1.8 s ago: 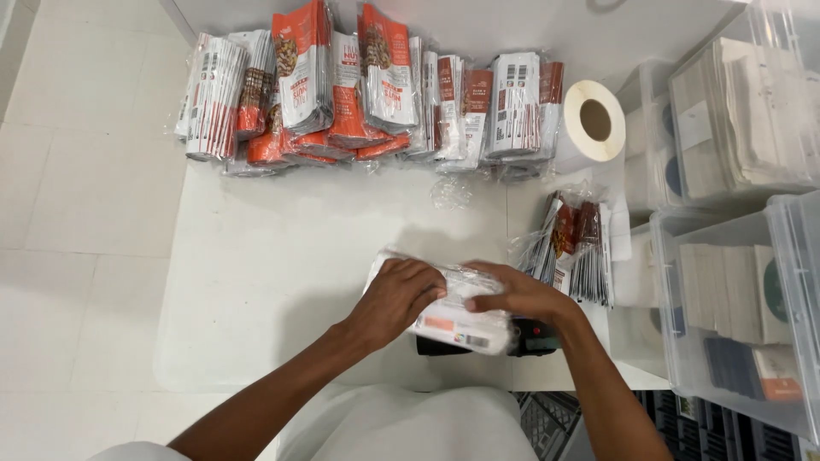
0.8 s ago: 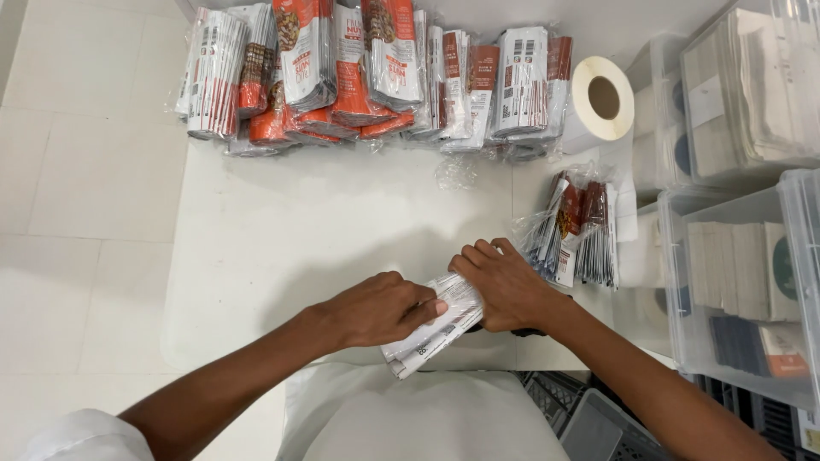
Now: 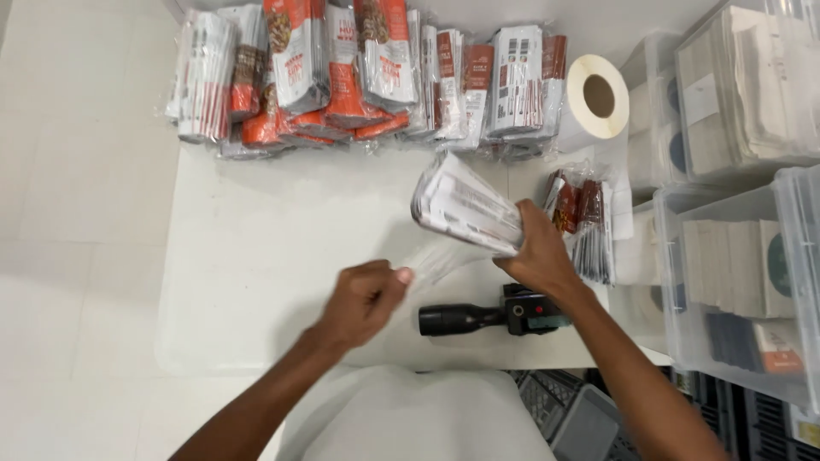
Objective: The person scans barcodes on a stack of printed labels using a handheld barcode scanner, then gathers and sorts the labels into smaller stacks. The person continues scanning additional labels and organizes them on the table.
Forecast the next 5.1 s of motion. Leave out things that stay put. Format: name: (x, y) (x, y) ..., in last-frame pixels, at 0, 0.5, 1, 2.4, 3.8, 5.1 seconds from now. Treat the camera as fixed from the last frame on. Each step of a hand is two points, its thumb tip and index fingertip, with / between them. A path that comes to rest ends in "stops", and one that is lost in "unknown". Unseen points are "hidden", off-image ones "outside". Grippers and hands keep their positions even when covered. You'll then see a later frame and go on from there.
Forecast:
stack of white printed pouches: (468, 209) (445, 246) (414, 254) (408, 265) (408, 265) (418, 258)
stack of white pouches with red edges: (516, 81) (516, 81) (516, 81) (410, 357) (438, 261) (255, 297)
clear plastic wrapper: (442, 260) (422, 288) (515, 221) stops
clear plastic wrapper: (516, 81) (516, 81) (516, 81) (413, 354) (446, 288) (566, 205)
left hand: (409, 275)/(390, 308) (421, 230)/(413, 232) (389, 244)/(372, 244) (415, 352)/(416, 326) (354, 267)/(393, 272) (409, 295)/(430, 232)
right hand: (492, 262)/(506, 223) (492, 282)/(485, 219) (546, 207)/(583, 149) (453, 384)/(421, 326) (465, 307)/(462, 242) (483, 290)/(487, 306)

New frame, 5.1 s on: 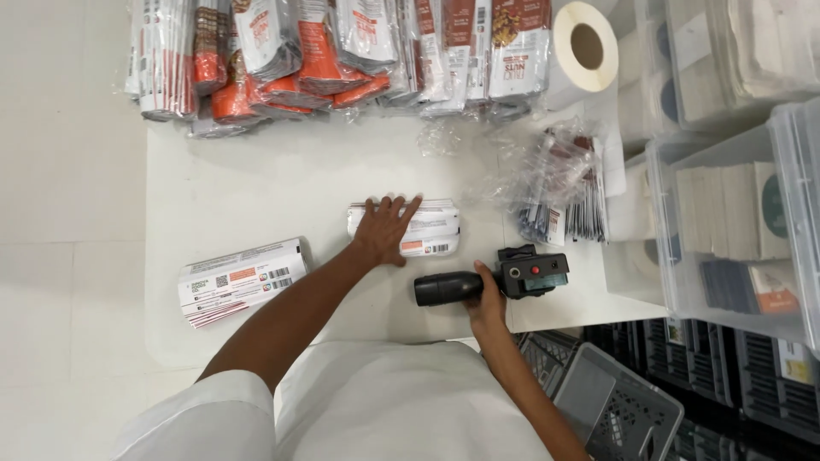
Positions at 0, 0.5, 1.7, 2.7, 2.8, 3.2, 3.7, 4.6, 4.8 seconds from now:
stack of white printed pouches: (407, 228) (410, 238) (394, 238) (406, 240) (404, 251) (389, 241) (390, 242) (394, 242) (393, 254)
black handheld scanner gun: (497, 278) (524, 300) (449, 274) (489, 269) (487, 271) (433, 277) (442, 278) (472, 276) (472, 279)
single white printed pouch: hidden hidden hidden (408, 242) (407, 226) (361, 181) (361, 181) hidden hidden
single white printed pouch: hidden hidden hidden hidden hidden (388, 255) (368, 192) hidden hidden
single white printed pouch: hidden hidden hidden hidden hidden hidden hidden (403, 256) (395, 222)
left hand: (400, 266)/(418, 200) (391, 253)/(387, 228) (384, 245)/(381, 236) (378, 239)/(375, 235) (372, 231)/(372, 229) (371, 254)/(370, 244) (374, 248)/(370, 233) (373, 262)/(375, 255) (352, 230)/(351, 219)
right hand: (475, 255)/(480, 271) (494, 318)/(495, 313) (436, 298)/(441, 311) (468, 292)/(466, 305) (467, 295)/(463, 308) (421, 308)/(425, 318) (427, 306)/(432, 318) (455, 302)/(459, 309) (455, 303)/(456, 315)

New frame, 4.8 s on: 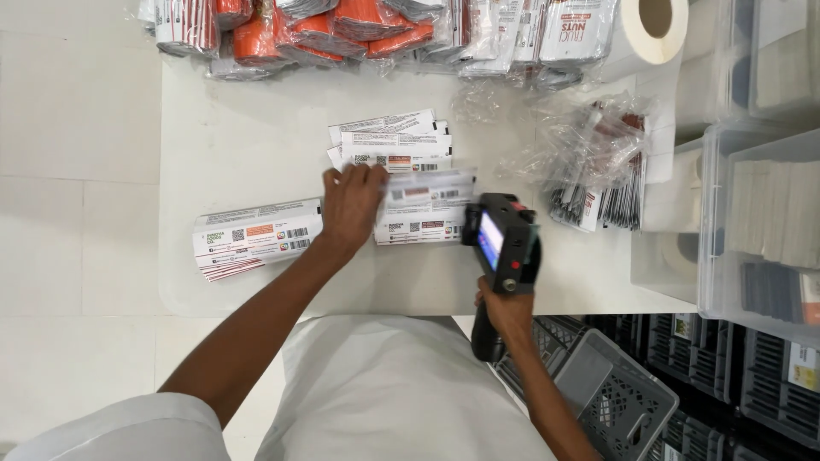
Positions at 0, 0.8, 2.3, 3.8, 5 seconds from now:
black handheld scanner gun: (504, 257) (463, 255) (463, 253) (509, 257) (509, 254)
single white printed pouch: (425, 190) (404, 166) hidden hidden hidden
left hand: (379, 194)/(380, 182) (399, 229)/(402, 214) (399, 222)/(400, 207) (390, 204)/(391, 196) (382, 196)/(386, 188)
right hand: (481, 280)/(481, 292) (448, 283)/(451, 296) (447, 281)/(449, 290) (481, 280)/(479, 294) (482, 277)/(483, 288)

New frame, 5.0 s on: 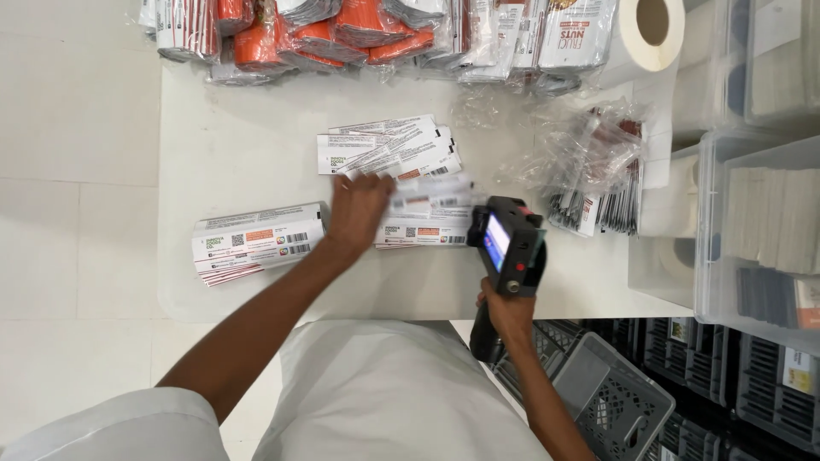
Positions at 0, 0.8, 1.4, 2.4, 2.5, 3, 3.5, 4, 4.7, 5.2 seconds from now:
black handheld scanner gun: (507, 260) (464, 257) (461, 259) (509, 254) (497, 255) (482, 259) (476, 251) (480, 256) (460, 260) (468, 262)
single white printed pouch: hidden hidden hidden (435, 209) (430, 218) (422, 162) (423, 158) hidden hidden hidden
single white printed pouch: hidden hidden hidden hidden hidden hidden (423, 218) (408, 163) hidden hidden
left hand: (382, 202)/(385, 194) (393, 225)/(394, 212) (393, 233)/(397, 216) (403, 233)/(401, 235) (406, 236)/(403, 238) (399, 226)/(413, 181) (399, 230)/(399, 228) (407, 203)/(405, 188) (395, 229)/(398, 211) (400, 225)/(402, 206)
right hand: (482, 282)/(482, 294) (445, 285)/(447, 297) (444, 283)/(448, 300) (482, 282)/(478, 295) (476, 283)/(474, 297) (463, 287)/(462, 299) (463, 278)/(467, 288) (459, 282)/(462, 293) (443, 286)/(445, 298) (450, 288)/(451, 296)

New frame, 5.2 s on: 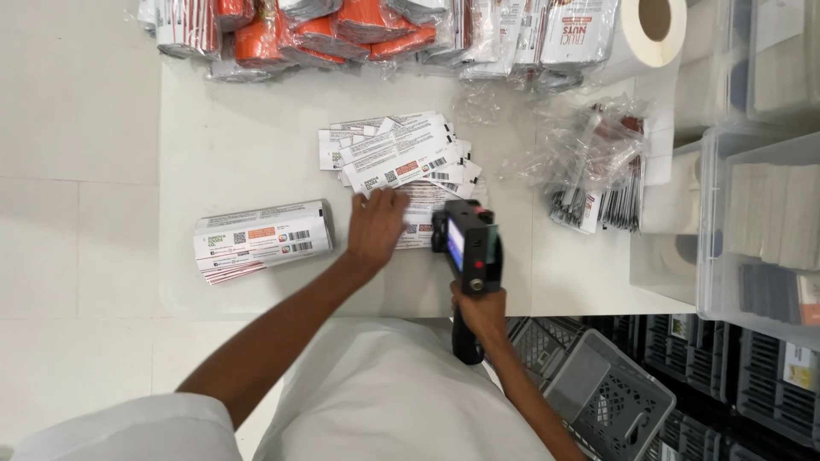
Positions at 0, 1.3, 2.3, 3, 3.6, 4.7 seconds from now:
black handheld scanner gun: (470, 261) (472, 257) (471, 260) (465, 260) (470, 259) (502, 261)
left hand: (402, 224)/(404, 205) (396, 223)/(400, 215) (401, 221)/(403, 208) (394, 228)/(399, 213) (396, 225)/(401, 215) (381, 192)/(383, 175)
right hand: (452, 287)/(454, 296) (454, 281)/(456, 294) (452, 287)/(455, 297) (448, 287)/(450, 296) (453, 284)/(454, 295) (477, 286)/(477, 298)

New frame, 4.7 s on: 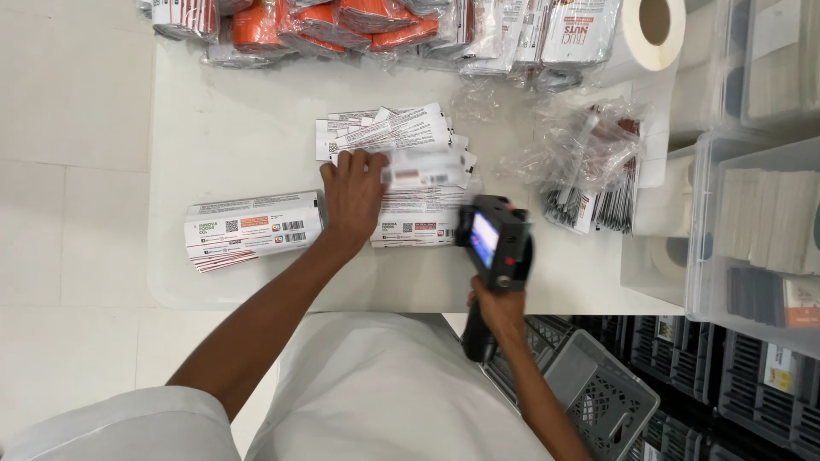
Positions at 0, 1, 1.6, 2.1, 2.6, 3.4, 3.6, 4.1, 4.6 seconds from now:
stack of white printed pouches: (416, 219) (422, 218) (422, 219) (415, 215) (433, 223) (421, 222) (416, 214) (415, 217) (427, 223)
black handheld scanner gun: (496, 257) (488, 255) (485, 256) (462, 253) (530, 257) (506, 258) (459, 254) (482, 254) (516, 253)
single white printed pouch: hidden hidden hidden hidden (440, 197) (401, 106) stops
single white printed pouch: hidden hidden hidden hidden hidden (426, 177) (389, 144) stops
single white printed pouch: hidden hidden hidden hidden hidden hidden (410, 226) (412, 167) (407, 168)
left hand: (378, 184)/(380, 167) (390, 218)/(396, 216) (389, 228)/(395, 227) (388, 220)/(399, 208) (392, 218)/(400, 209) (385, 186)/(386, 175) (396, 213)/(401, 208) (387, 198)/(395, 184) (391, 215)/(398, 207)
right hand: (471, 281)/(470, 293) (466, 280)/(467, 291) (466, 280)/(466, 295) (443, 275)/(446, 291) (500, 278)/(494, 289) (479, 279)/(475, 293) (441, 279)/(441, 293) (458, 279)/(459, 291) (488, 273)/(483, 284)

